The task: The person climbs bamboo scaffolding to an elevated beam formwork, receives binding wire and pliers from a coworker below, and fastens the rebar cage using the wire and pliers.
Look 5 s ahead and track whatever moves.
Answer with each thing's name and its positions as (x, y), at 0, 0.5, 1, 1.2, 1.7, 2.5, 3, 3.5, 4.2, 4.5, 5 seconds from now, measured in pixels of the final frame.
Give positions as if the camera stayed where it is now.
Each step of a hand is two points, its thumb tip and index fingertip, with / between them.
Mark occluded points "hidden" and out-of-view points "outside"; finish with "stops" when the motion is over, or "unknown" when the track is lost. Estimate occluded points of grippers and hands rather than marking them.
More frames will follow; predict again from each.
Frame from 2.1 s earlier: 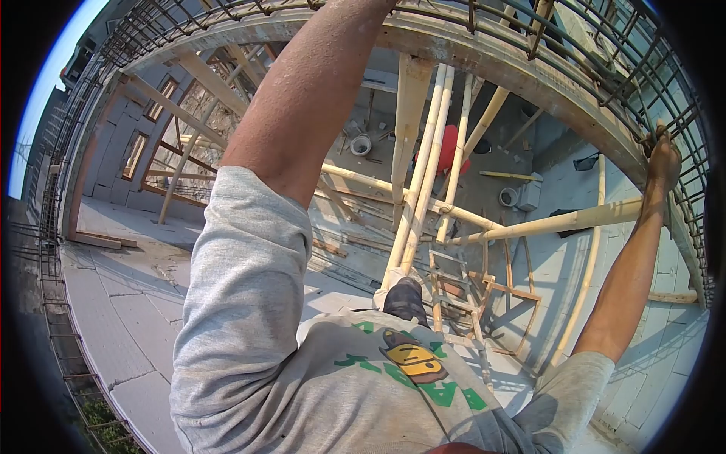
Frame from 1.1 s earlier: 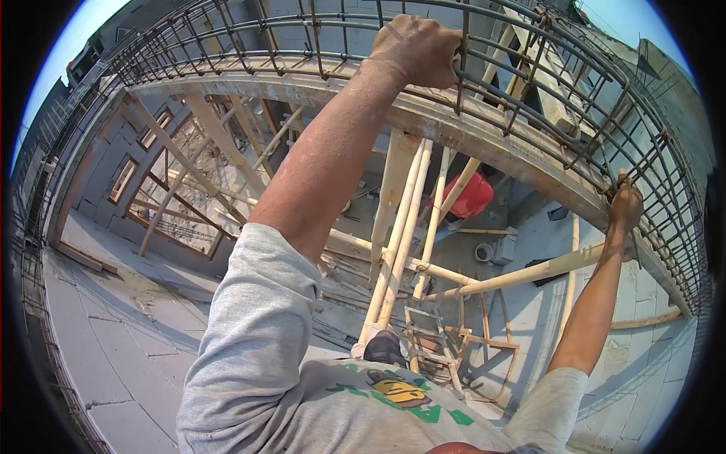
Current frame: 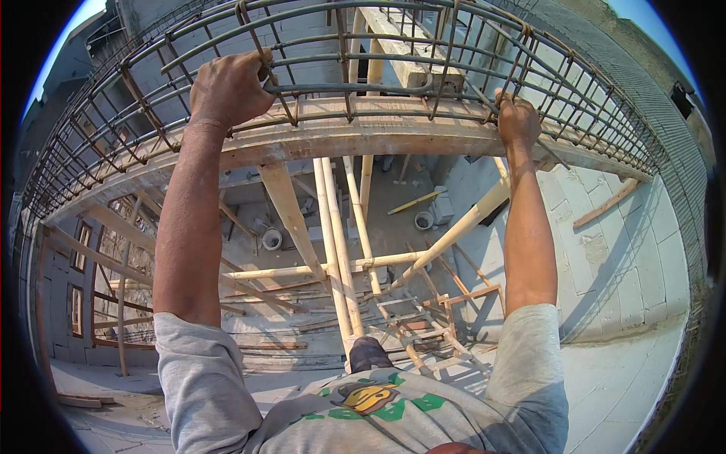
left hand: (269, 83)/(257, 71) (275, 78)/(263, 65) (273, 78)/(263, 65) (273, 77)/(262, 65) (267, 78)/(262, 61) (266, 72)/(265, 60) (267, 72)/(261, 65) (275, 71)/(261, 65) (272, 70)/(261, 62) stops
right hand: (499, 91)/(502, 103) (501, 93)/(504, 104) (581, 154)/(567, 154) (585, 143)/(574, 142) (591, 115)/(575, 118) (600, 115)/(574, 118) (599, 102)/(573, 114) (597, 103)/(574, 121) (586, 113)/(575, 122) (580, 117)/(573, 124) (578, 118)/(572, 125)

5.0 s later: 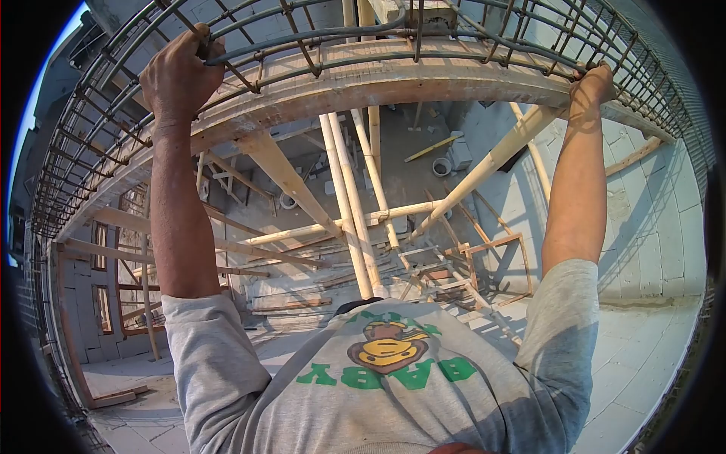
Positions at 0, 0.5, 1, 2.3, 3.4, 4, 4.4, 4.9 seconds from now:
left hand: (220, 41)/(207, 32) (221, 40)/(206, 32) (225, 36)/(204, 34) (220, 38)/(199, 27) (193, 37)/(167, 41) (182, 24)/(161, 30) (380, 257)/(378, 259) (381, 257)/(380, 260)
right hand: (599, 62)/(593, 69) (597, 62)/(595, 73) (597, 62)/(597, 76) (598, 102)/(592, 97) (424, 270)/(424, 274) (418, 293)/(422, 289) (422, 232)/(419, 241) (412, 180)/(412, 184)

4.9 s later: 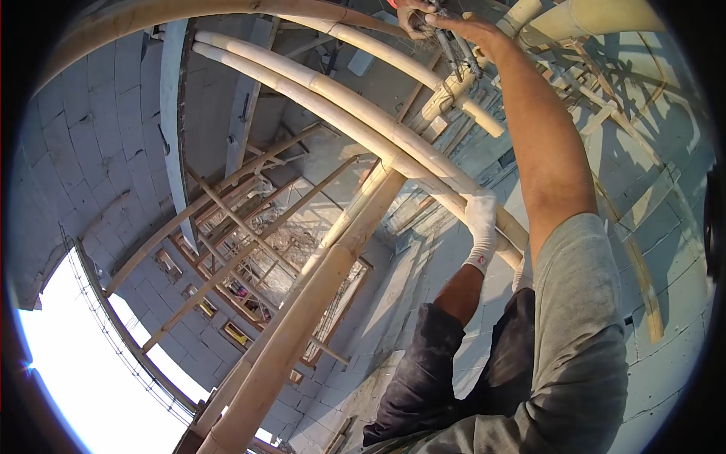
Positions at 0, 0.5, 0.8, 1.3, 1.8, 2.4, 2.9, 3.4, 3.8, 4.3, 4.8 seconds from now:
pliers and binding wire bundle: (454, 45) (452, 57) (453, 63) (475, 75) (489, 103) (584, 409) hidden hidden hidden hidden hidden
left hand: (491, 196)/(492, 198) (491, 198)/(493, 203) (491, 198)/(495, 201) (494, 198)/(495, 199) (509, 204)/(513, 210) unknown
right hand: (436, 16)/(443, 21) (428, 59)/(451, 54) (435, 68)/(446, 74) (457, 76)/(456, 77) (468, 105)/(463, 94) (557, 400)/(557, 360) unknown

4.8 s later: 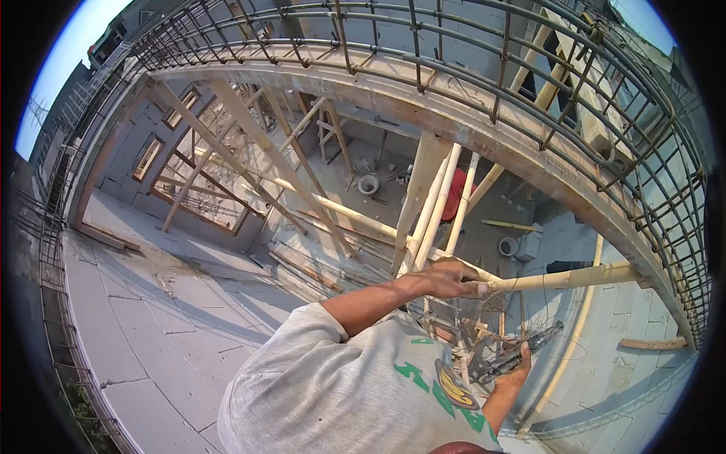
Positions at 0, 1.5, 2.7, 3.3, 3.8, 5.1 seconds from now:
pliers and binding wire bundle: (513, 353) (536, 333) (539, 343) (530, 321) (521, 319) (524, 303)
left hand: (483, 292)/(473, 289) (434, 277)/(435, 266) (427, 273)/(427, 262) (396, 259)/(397, 255) (396, 269)/(395, 266) (373, 284)/(368, 273)
right hand: (525, 346)/(518, 339) (542, 322)/(539, 322) (556, 330)/(545, 331) (541, 303)/(534, 306) (527, 302)/(522, 303) (529, 284)/(523, 284)

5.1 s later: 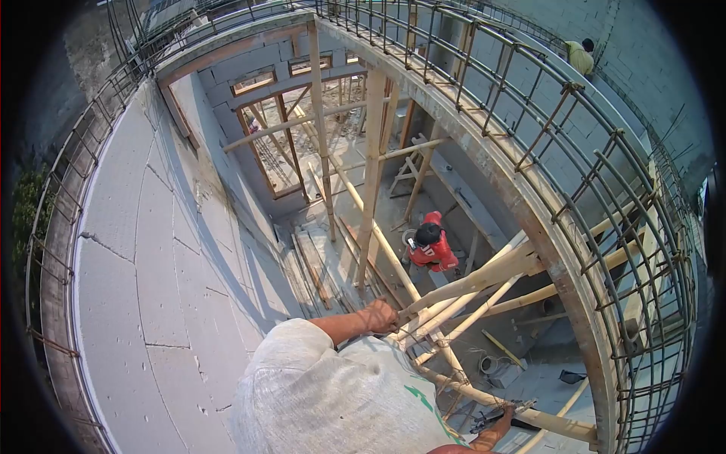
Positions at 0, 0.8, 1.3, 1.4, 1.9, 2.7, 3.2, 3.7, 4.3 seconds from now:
pliers and binding wire bundle: (497, 415) (508, 421) (496, 418) (498, 418) (497, 432) (490, 428) (489, 421) (492, 413) (489, 408)
left hand: (395, 332)/(395, 319) (396, 251)/(390, 242) (365, 87)/(348, 83) (382, 91)/(367, 86) (436, 79)/(422, 68) (449, 100)/(431, 81) (447, 104)/(433, 84) stops
right hand: (511, 403)/(504, 400) (520, 409)/(512, 406) (507, 408)/(502, 406) (506, 408)/(502, 405) (506, 420)/(503, 420) (500, 416)/(497, 417) (498, 409)/(496, 408) (496, 401)/(494, 401) (495, 398)/(496, 397)

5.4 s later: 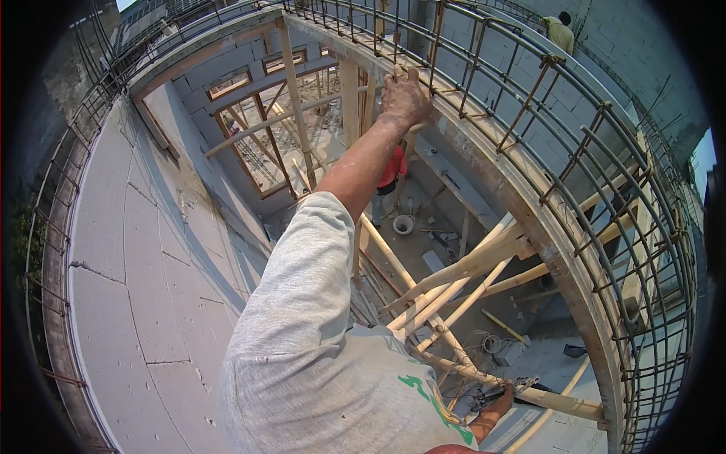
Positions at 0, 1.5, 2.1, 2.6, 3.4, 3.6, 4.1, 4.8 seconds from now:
pliers and binding wire bundle: (501, 393) (506, 392) (504, 398) (495, 438) (487, 446) (490, 447) (483, 448) (498, 400)
left hand: (423, 89)/(409, 72) (422, 90)/(408, 72) (409, 117)/(398, 103) (445, 347)/(433, 348) (499, 408)/(506, 391) (507, 405)/(512, 391) (503, 406)/(507, 392) (495, 343)/(496, 336)
right hand: (510, 383)/(504, 380) (515, 380)/(509, 379) (515, 392)/(510, 388) (504, 433)/(500, 432) (498, 443)/(497, 441) (502, 443)/(500, 441) (496, 447)/(494, 443) (515, 394)/(505, 386)

